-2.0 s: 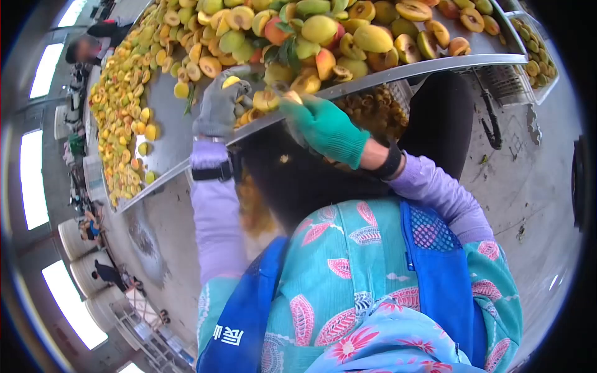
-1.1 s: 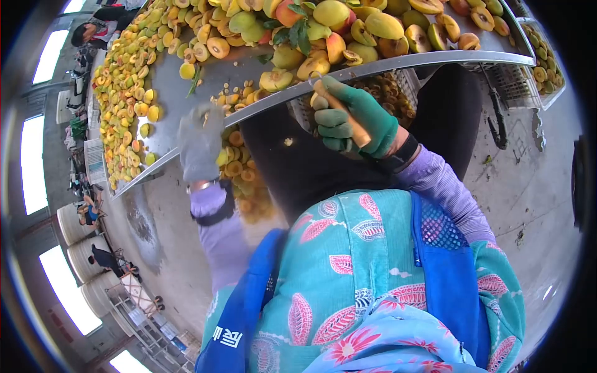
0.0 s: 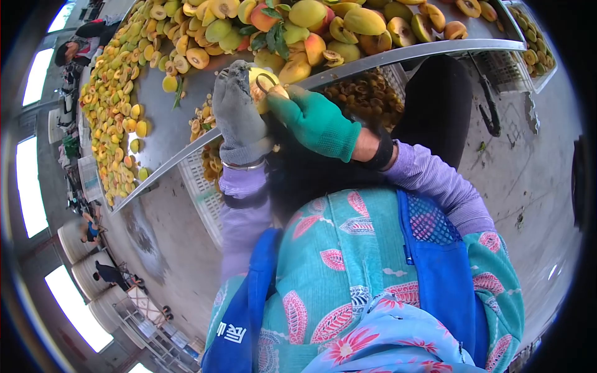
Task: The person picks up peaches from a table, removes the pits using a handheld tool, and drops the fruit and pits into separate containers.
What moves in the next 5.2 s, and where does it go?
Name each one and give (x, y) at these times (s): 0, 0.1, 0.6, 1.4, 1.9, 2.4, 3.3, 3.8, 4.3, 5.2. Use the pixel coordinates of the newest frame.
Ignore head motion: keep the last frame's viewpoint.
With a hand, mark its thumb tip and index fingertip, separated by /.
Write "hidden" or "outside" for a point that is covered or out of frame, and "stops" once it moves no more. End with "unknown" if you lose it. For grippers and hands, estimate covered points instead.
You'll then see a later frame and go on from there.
wooden-handled pitting tool: (277, 92) (278, 93) (311, 141) (275, 163) (321, 121) (300, 122) (276, 94) (289, 135) (295, 125) (304, 49)
yellow-green peach half: (263, 87) (264, 85) (276, 85) (233, 117) hidden hidden hidden hidden hidden hidden
yellow-green peach half: (269, 60) (269, 60) (269, 60) (269, 60) (269, 60) (245, 81) (266, 74) (271, 69) (280, 71) hidden
orange-yellow peach half: (295, 71) (295, 71) (295, 71) (295, 71) (295, 71) (295, 71) (295, 71) (295, 71) (287, 69) (269, 65)
left hand: (264, 86)/(251, 66) (269, 82)/(257, 61) (252, 71)/(268, 71) (214, 91)/(252, 99) (219, 84)/(215, 78) (261, 81)/(244, 56) (245, 68)/(255, 59) (242, 51)/(264, 49) (262, 46)/(289, 55) (248, 65)/(262, 48)
right hand: (271, 99)/(275, 106) (271, 99)/(274, 103) (270, 91)/(280, 133) (237, 119)/(250, 163) (302, 85)/(300, 115) (269, 82)/(276, 110) (264, 111)/(277, 104) (263, 80)/(261, 112) (271, 83)/(273, 115) (289, 57)/(292, 63)

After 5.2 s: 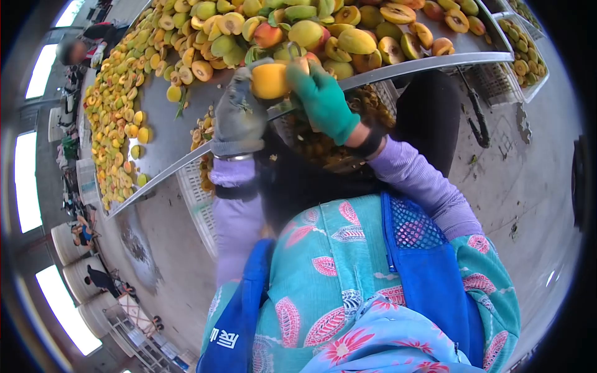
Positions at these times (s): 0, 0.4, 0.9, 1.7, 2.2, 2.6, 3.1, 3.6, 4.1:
wooden-handled pitting tool: (300, 67) (289, 101) (291, 113) (272, 157) (258, 161) (256, 159) (306, 140) (254, 82) (273, 95)
orange-yellow peach half: (270, 80) (268, 98) (285, 95) (242, 116) (229, 130) (226, 132) hidden hidden hidden
yellow peach half: hidden hidden hidden hidden hidden hidden hidden (241, 77) (267, 78)
left hand: (251, 79)/(263, 65) (238, 86)/(268, 68) (265, 75)/(274, 73) (211, 99)/(243, 94) (202, 116)/(227, 109) (197, 115)/(219, 106) (209, 62)/(205, 45) (213, 67)/(240, 55) (244, 65)/(260, 63)
right hand: (287, 74)/(290, 79) (289, 114)/(291, 104) (279, 115)/(284, 133) (256, 127)/(260, 156) (240, 138)/(247, 163) (237, 137)/(246, 163) (287, 113)/(288, 135) (252, 92)/(269, 90) (265, 101)/(274, 106)

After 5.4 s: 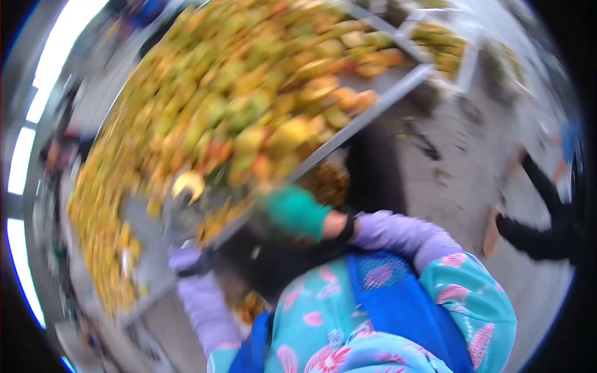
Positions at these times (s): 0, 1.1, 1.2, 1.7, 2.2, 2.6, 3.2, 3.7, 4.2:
wooden-handled pitting tool: hidden (239, 211) (238, 209) (242, 221) (246, 235) (250, 247) (280, 223) (233, 203) (244, 205)
yellow peach half: (188, 186) (230, 200) (230, 198) (247, 167) (239, 193) (219, 220) hidden hidden hidden
yellow peach half: hidden hidden hidden hidden hidden hidden hidden (219, 197) (233, 193)
left hand: (199, 182)/(193, 171) (209, 192)/(223, 182) (210, 191)/(223, 183) (228, 152)/(245, 151) (227, 199)/(232, 182) (200, 203)/(220, 201) (206, 151)/(203, 135) (215, 196)/(207, 185) (222, 189)/(220, 180)
right hand: (253, 197)/(261, 213) (235, 226)/(234, 214) (235, 219)/(233, 213) (240, 175)/(248, 196) (239, 212)/(250, 233) (232, 226)/(244, 249) (257, 203)/(263, 218) (231, 216)/(241, 203) (238, 211)/(242, 217)

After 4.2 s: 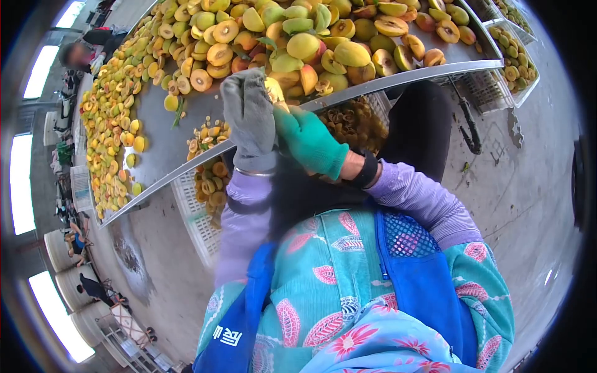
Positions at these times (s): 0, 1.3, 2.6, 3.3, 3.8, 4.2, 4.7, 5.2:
wooden-handled pitting tool: (282, 108) (258, 158) (277, 112) (303, 138) (320, 151) (302, 128) (264, 112) (279, 116)
yellow peach half: (273, 91) (253, 106) hidden hidden hidden hidden hidden hidden
yellow peach half: hidden hidden (266, 105) (290, 97) hidden hidden hidden hidden
orange peach half: (201, 80) (201, 80) (201, 80) (201, 80) (201, 80) (199, 94) (251, 105) (273, 101)
left hand: (263, 82)/(263, 73) (232, 103)/(251, 97) (246, 88)/(266, 80) (288, 73)/(299, 85) (194, 104)/(188, 101) (203, 96)/(195, 85) (225, 94)/(253, 87) (251, 80)/(269, 81)
right hand: (273, 112)/(273, 122) (253, 131)/(250, 160) (270, 121)/(274, 124) (291, 103)/(288, 133) (309, 122)/(307, 141) (289, 98)/(283, 118) (261, 122)/(275, 119) (267, 116)/(268, 138)

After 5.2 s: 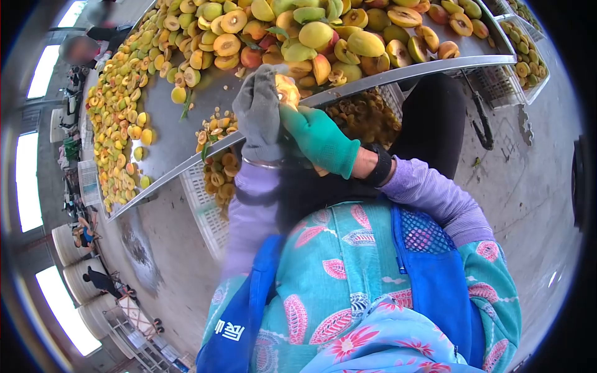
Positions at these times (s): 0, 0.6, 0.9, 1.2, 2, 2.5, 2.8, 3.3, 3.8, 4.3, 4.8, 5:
wooden-handled pitting tool: (292, 106) (300, 131) (328, 144) (306, 117) (273, 106) (286, 108) (309, 161) (310, 151) (303, 95) (309, 131) (320, 135) (326, 125)
orange peach half: (285, 91) (267, 95) hidden hidden hidden hidden hidden hidden hidden hidden hidden hidden
yellow peach half: hidden hidden hidden hidden (257, 101) (281, 96) (286, 95) (297, 75) (299, 82) (302, 72) (307, 78) (304, 80)
left hand: (262, 69)/(281, 70) (245, 85)/(268, 81) (189, 113)/(182, 117) (189, 101)/(184, 98) (235, 94)/(250, 79) (262, 78)/(278, 70) (272, 68)/(288, 75) (289, 45)/(303, 59) (280, 57)/(302, 63) (289, 45)/(308, 58) (284, 53)/(315, 61) (277, 55)/(313, 62)
right hand: (280, 106)/(281, 129) (293, 97)/(294, 129) (317, 118)/(316, 142) (288, 90)/(291, 114) (271, 112)/(280, 115) (282, 109)/(281, 122) (286, 106)/(278, 130) (292, 87)/(281, 116) (298, 94)/(297, 121) (294, 84)/(286, 114) (309, 86)/(302, 119) (314, 88)/(316, 118)

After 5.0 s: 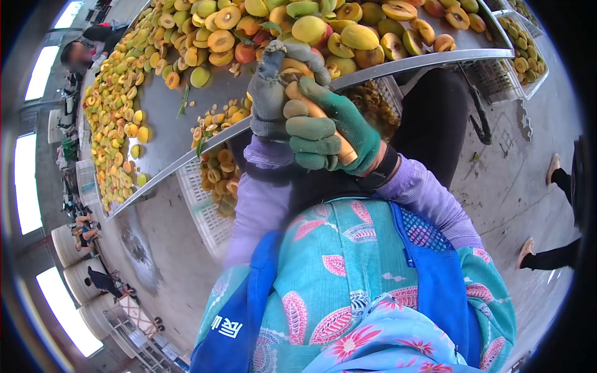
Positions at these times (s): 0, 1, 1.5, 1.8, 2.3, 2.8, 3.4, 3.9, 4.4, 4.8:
wooden-handled pitting tool: (317, 117) (255, 92) (278, 91) (287, 90) (292, 86) (312, 127) (325, 137) (274, 69) (264, 80) hidden
green-skinned peach half: (200, 77) (238, 82) (266, 79) (279, 77) (284, 72) (292, 73) (198, 162) hidden hidden hidden
orange-yellow peach half: (221, 57) (221, 57) (221, 57) (221, 57) (221, 57) (221, 57) (221, 57) (226, 52) (256, 69) (272, 68)
left hand: (267, 49)/(304, 55) (205, 78)/(231, 63) (246, 62)/(266, 55) (260, 57)/(275, 55) (261, 52)/(283, 52) (283, 50)/(296, 58) (188, 132)/(194, 127) (231, 51)/(219, 45) (227, 57)/(252, 52) (245, 60)/(258, 60)
right hand: (305, 80)/(306, 110) (250, 98)/(263, 102) (267, 99)/(277, 97) (278, 95)/(286, 97) (280, 88)/(284, 110) (287, 82)/(286, 109) (303, 110)/(302, 136) (270, 76)/(281, 86) (258, 88)/(267, 85) (270, 85)/(267, 104)

